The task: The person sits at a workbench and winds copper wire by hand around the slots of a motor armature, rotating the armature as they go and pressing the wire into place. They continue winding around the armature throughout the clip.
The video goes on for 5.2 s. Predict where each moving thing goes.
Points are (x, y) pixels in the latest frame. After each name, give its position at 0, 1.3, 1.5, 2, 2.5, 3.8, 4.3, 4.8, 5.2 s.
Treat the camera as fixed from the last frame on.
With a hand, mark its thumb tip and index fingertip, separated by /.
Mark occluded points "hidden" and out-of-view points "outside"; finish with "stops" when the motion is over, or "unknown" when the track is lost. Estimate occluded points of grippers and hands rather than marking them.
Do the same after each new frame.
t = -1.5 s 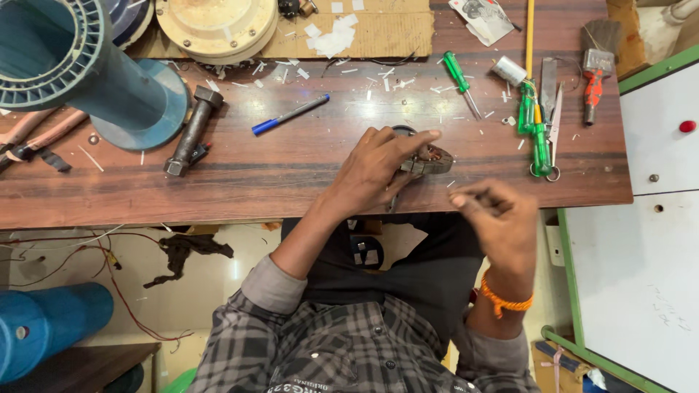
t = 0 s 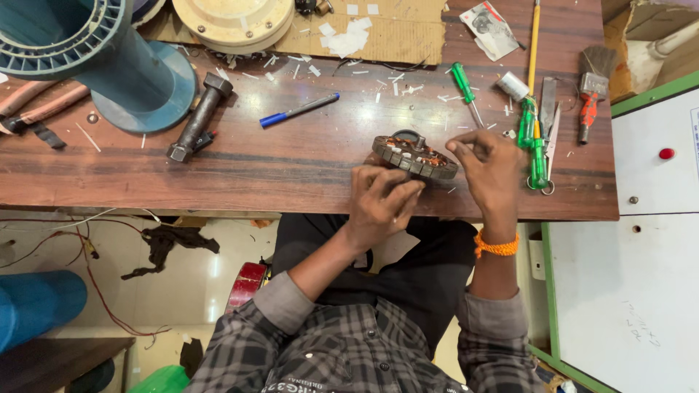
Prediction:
thin copper wire: (444, 147) (428, 166) (429, 145) (469, 163) (410, 203) (474, 170) (411, 192) (432, 200) (433, 146)
left hand: (422, 188)/(418, 179) (409, 178)/(400, 180) (410, 175)/(403, 176) (419, 182)/(447, 151) (412, 203)/(428, 183) (415, 179)/(441, 153) (414, 191)/(431, 174) (411, 185)/(405, 183) (413, 175)/(406, 179)
right hand: (453, 143)/(460, 138) (435, 170)/(440, 166) (435, 140)/(440, 136) (475, 163)/(477, 159) (409, 204)/(414, 199) (482, 173)/(483, 170) (414, 191)/(418, 190) (440, 208)/(444, 201) (440, 143)/(444, 138)

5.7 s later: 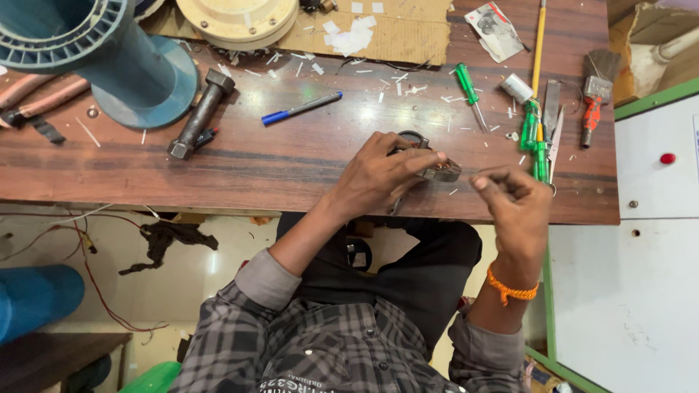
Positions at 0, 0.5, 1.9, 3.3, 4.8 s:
motor armature with copper coils: (424, 164) (422, 161) (423, 163) (418, 158) (409, 159)
thin copper wire: (466, 176) (415, 196) (439, 199) (455, 151) (428, 164)
left hand: (421, 180)/(442, 155) (411, 202)/(423, 185) (420, 181)/(442, 150) (420, 184)/(412, 171) (411, 186)/(405, 184)
right hand: (477, 181)/(478, 178) (421, 202)/(420, 196) (444, 203)/(448, 197) (461, 149)/(467, 149) (435, 165)/(442, 162)

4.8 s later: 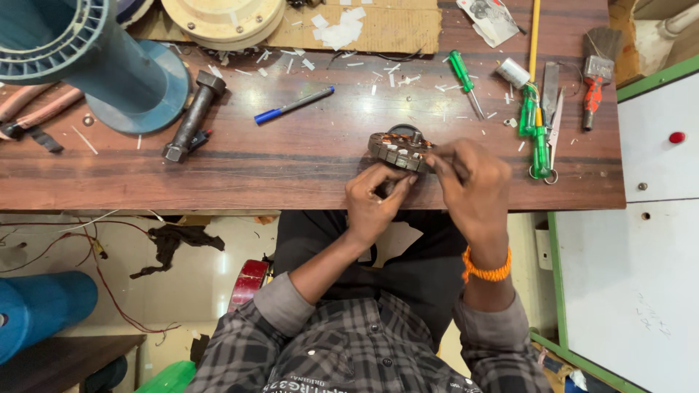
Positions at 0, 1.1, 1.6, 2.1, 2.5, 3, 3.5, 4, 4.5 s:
thin copper wire: (426, 156) (415, 201) (426, 165) (439, 145) (447, 180) (415, 192) (430, 160) (457, 148) (427, 179)
left hand: (410, 179)/(404, 178) (417, 202)/(428, 180) (413, 178)/(404, 179) (421, 190)/(419, 186) (419, 176)/(433, 151) (413, 197)/(422, 179) (417, 174)/(407, 174) (417, 181)/(440, 166) (419, 170)/(446, 149)
right hand: (433, 157)/(440, 154) (418, 200)/(419, 194) (432, 168)/(439, 165) (446, 139)/(451, 135) (455, 185)/(456, 183) (417, 191)/(423, 187) (439, 161)/(443, 156) (461, 145)/(465, 143) (434, 181)/(434, 176)

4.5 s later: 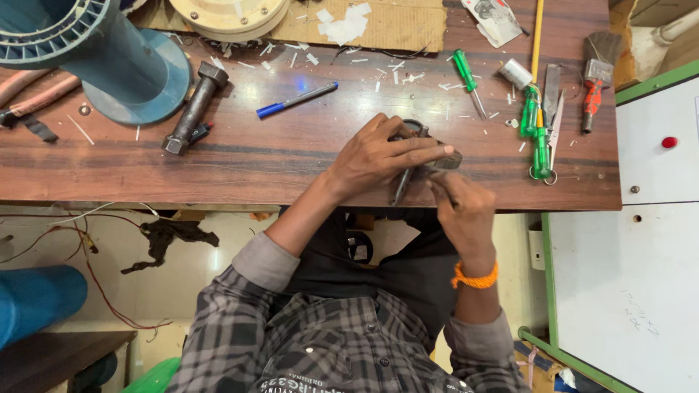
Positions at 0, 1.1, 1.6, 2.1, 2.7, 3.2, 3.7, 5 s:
thin copper wire: (429, 178) (430, 139) (457, 136) (444, 171) (424, 184) (424, 191) (432, 134) (447, 171)
left hand: (421, 169)/(450, 147) (418, 166)/(406, 167) (426, 169)/(449, 148) (417, 161)/(442, 130) (419, 164)/(435, 143) (413, 177)/(413, 167) (414, 164)/(404, 168) (421, 163)/(439, 146)
right hand: (435, 180)/(436, 175) (438, 141)/(446, 137) (461, 134)/(464, 130) (450, 175)/(455, 173) (429, 183)/(431, 178) (433, 200)/(435, 190) (440, 131)/(442, 128) (452, 178)/(453, 171)

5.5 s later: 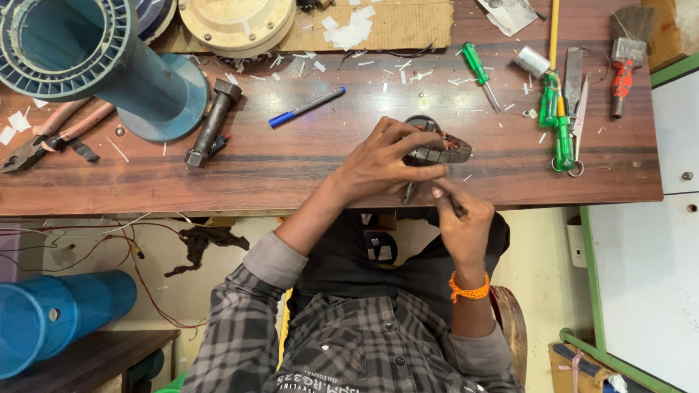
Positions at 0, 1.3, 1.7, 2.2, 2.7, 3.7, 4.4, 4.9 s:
thin copper wire: (435, 188) (478, 133) (462, 183) (438, 199) (443, 130) (434, 185) (446, 172) (456, 125)
left hand: (419, 183)/(441, 171) (429, 176)/(444, 164) (424, 164)/(442, 125) (421, 179)/(424, 169) (424, 162)/(415, 167) (430, 190)/(443, 174) (434, 180)/(435, 165) (434, 159)/(430, 159)
right hand: (437, 191)/(438, 178) (486, 132)/(494, 128) (472, 193)/(472, 188) (447, 203)/(449, 194) (452, 129)/(455, 124) (437, 189)/(438, 183) (455, 177)/(459, 172) (464, 120)/(467, 118)

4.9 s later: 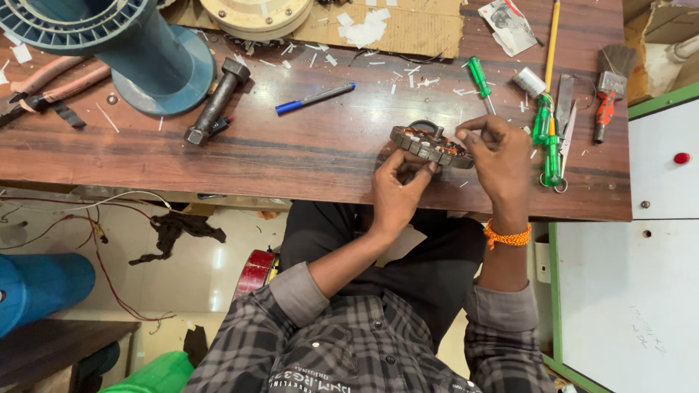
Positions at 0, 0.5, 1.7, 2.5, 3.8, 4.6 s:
thin copper wire: (455, 134) (483, 160) (449, 146) (460, 175) (462, 137) (428, 198)
left hand: (433, 164)/(428, 164) (436, 168)/(468, 136) (431, 169)/(421, 173) (435, 172)/(457, 137) (438, 172)/(428, 172) (435, 203)/(448, 181)
right hand: (463, 131)/(466, 129) (491, 162)/(491, 158) (456, 150)/(464, 148) (466, 182)/(468, 178) (470, 136)/(475, 132) (433, 200)/(438, 196)

